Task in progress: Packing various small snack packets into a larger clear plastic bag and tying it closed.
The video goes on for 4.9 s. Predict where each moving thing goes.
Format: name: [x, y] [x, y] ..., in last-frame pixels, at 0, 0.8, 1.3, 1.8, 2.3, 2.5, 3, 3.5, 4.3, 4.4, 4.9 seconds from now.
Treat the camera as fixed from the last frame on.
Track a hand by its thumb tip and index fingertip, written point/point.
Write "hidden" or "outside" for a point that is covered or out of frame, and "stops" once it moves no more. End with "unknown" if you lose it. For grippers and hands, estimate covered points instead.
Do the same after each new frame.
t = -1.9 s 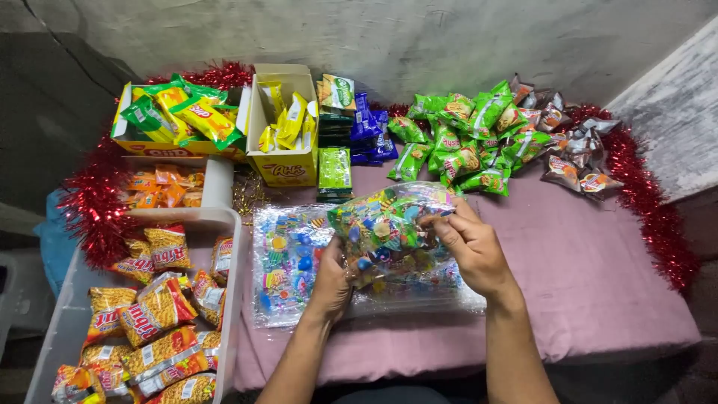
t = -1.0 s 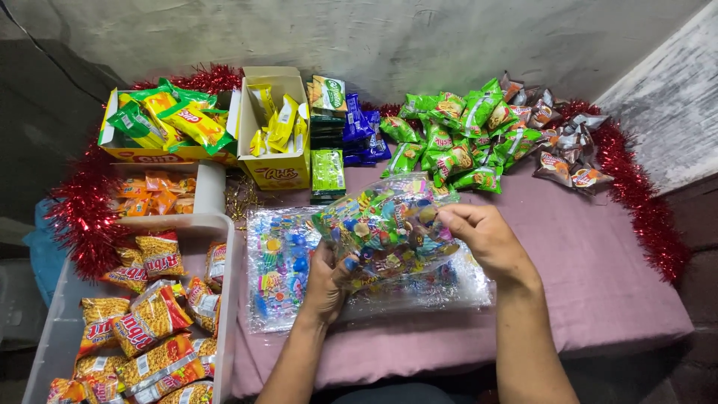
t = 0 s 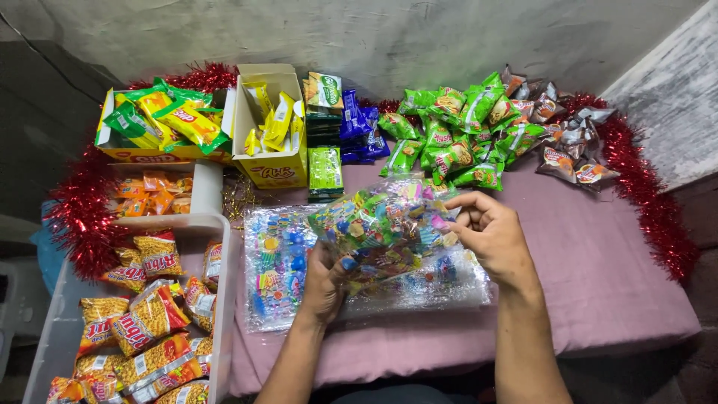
left hand: [356, 258]/[348, 235] [350, 257]/[347, 240] [346, 256]/[340, 229] [344, 254]/[339, 228] [343, 250]/[334, 221] [346, 257]/[335, 227] [351, 258]/[336, 228] [348, 260]/[339, 233] [338, 253]/[337, 229] [338, 255]/[336, 234] [332, 258]/[327, 233]
right hand: [444, 226]/[445, 202] [429, 192]/[425, 163] [434, 193]/[434, 162] [446, 196]/[447, 175] [437, 222]/[444, 224] [451, 204]/[445, 216] [429, 193]/[428, 219] [436, 185]/[430, 165] [425, 181]/[420, 157] [429, 189]/[421, 181] [447, 200]/[437, 178]

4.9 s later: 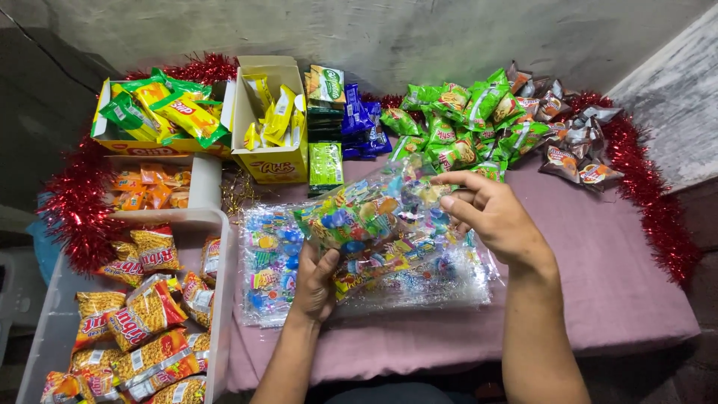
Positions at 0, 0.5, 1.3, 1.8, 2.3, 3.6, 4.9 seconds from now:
left hand: [330, 255]/[325, 230] [330, 248]/[324, 221] [343, 260]/[331, 231] [350, 261]/[334, 229] [340, 258]/[337, 229] [327, 257]/[318, 229] [337, 246]/[314, 210]
right hand: [448, 198]/[438, 176] [445, 203]/[452, 175] [431, 228]/[452, 221] [431, 213]/[459, 213] [470, 170]/[456, 197] [452, 187]/[454, 162] [417, 233]/[408, 232]

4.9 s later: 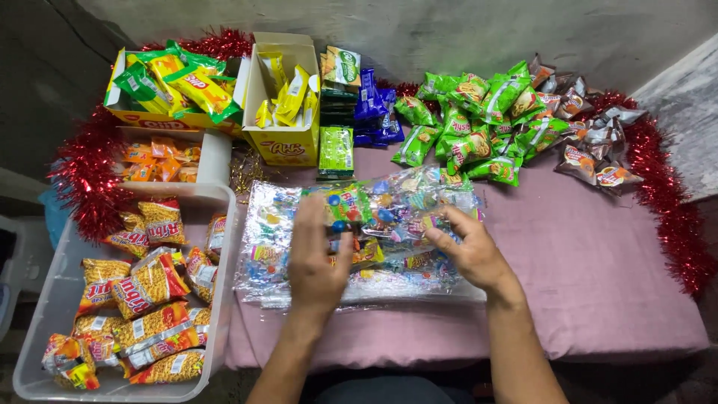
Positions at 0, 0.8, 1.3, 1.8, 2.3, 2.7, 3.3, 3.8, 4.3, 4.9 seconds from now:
left hand: [345, 232]/[324, 194] [377, 240]/[375, 209] [369, 237]/[372, 207] [365, 237]/[366, 200] [366, 233]/[366, 199] [366, 233]/[365, 200] [367, 234]/[367, 200] [369, 235]/[366, 201] [371, 237]/[368, 203] [372, 237]/[373, 204]
right hand: [427, 225]/[418, 224] [424, 202]/[430, 221] [448, 192]/[437, 157] [444, 180]/[442, 155] [448, 190]/[458, 171] [444, 214]/[451, 188] [438, 260]/[442, 244] [467, 243]/[471, 238] [446, 247]/[454, 249] [438, 210]/[441, 217]

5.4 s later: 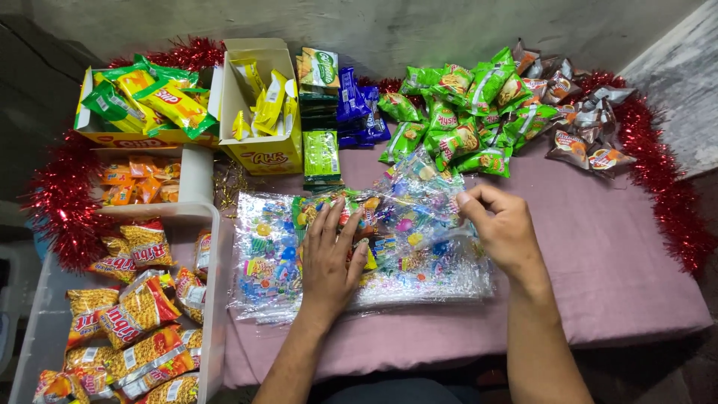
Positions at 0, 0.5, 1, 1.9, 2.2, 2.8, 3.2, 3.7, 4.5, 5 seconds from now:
left hand: [364, 242]/[362, 208] [364, 242]/[362, 209] [357, 236]/[351, 202] [364, 190]/[366, 186] [370, 194]/[371, 189] [361, 191]/[364, 188] [353, 187]/[359, 184] stops
right hand: [456, 195]/[456, 216] [432, 156]/[413, 139] [444, 157]/[432, 143] [446, 190]/[459, 182] [452, 173]/[431, 161] [450, 203]/[442, 194] [457, 201]/[459, 179] [456, 208]/[458, 190] [427, 245]/[449, 243] [481, 230]/[480, 235]

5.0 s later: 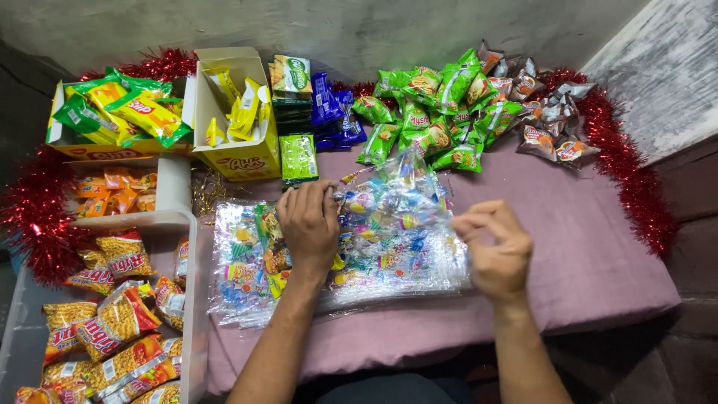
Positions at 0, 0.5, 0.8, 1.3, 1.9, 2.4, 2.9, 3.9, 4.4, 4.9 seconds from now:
left hand: [329, 189]/[334, 187] [339, 196]/[342, 196] [347, 203]/[348, 200] [352, 204]/[351, 201] [352, 204]/[351, 202] [352, 203]/[351, 201] [346, 199]/[346, 198] [338, 194]/[337, 194] [342, 195]/[339, 194] [349, 199]/[347, 197]
right hand: [454, 223]/[454, 228] [476, 202]/[474, 212] [459, 182]/[449, 154] [442, 193]/[448, 182] [450, 195]/[462, 192] [462, 204]/[462, 204] [461, 183]/[465, 172] [449, 220]/[451, 202] [471, 205]/[469, 206] [452, 192]/[464, 204]

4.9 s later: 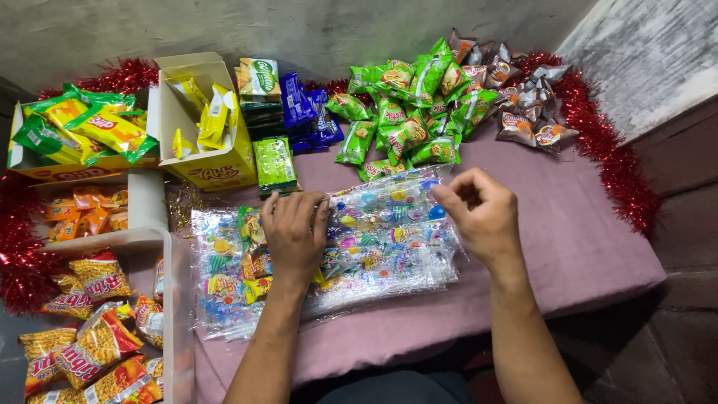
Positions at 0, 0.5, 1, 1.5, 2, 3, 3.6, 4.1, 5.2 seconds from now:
left hand: [326, 201]/[325, 199] [323, 203]/[325, 199] [327, 203]/[327, 201] [324, 203]/[325, 200] [320, 201]/[317, 197] [310, 195]/[306, 195] stops
right hand: [429, 187]/[442, 198] [464, 161]/[446, 197] [453, 164]/[447, 193] [470, 168]/[466, 157] [444, 202]/[442, 174] [465, 219]/[474, 197] [439, 242]/[450, 226] [460, 223]/[453, 227] [450, 208]/[449, 192]

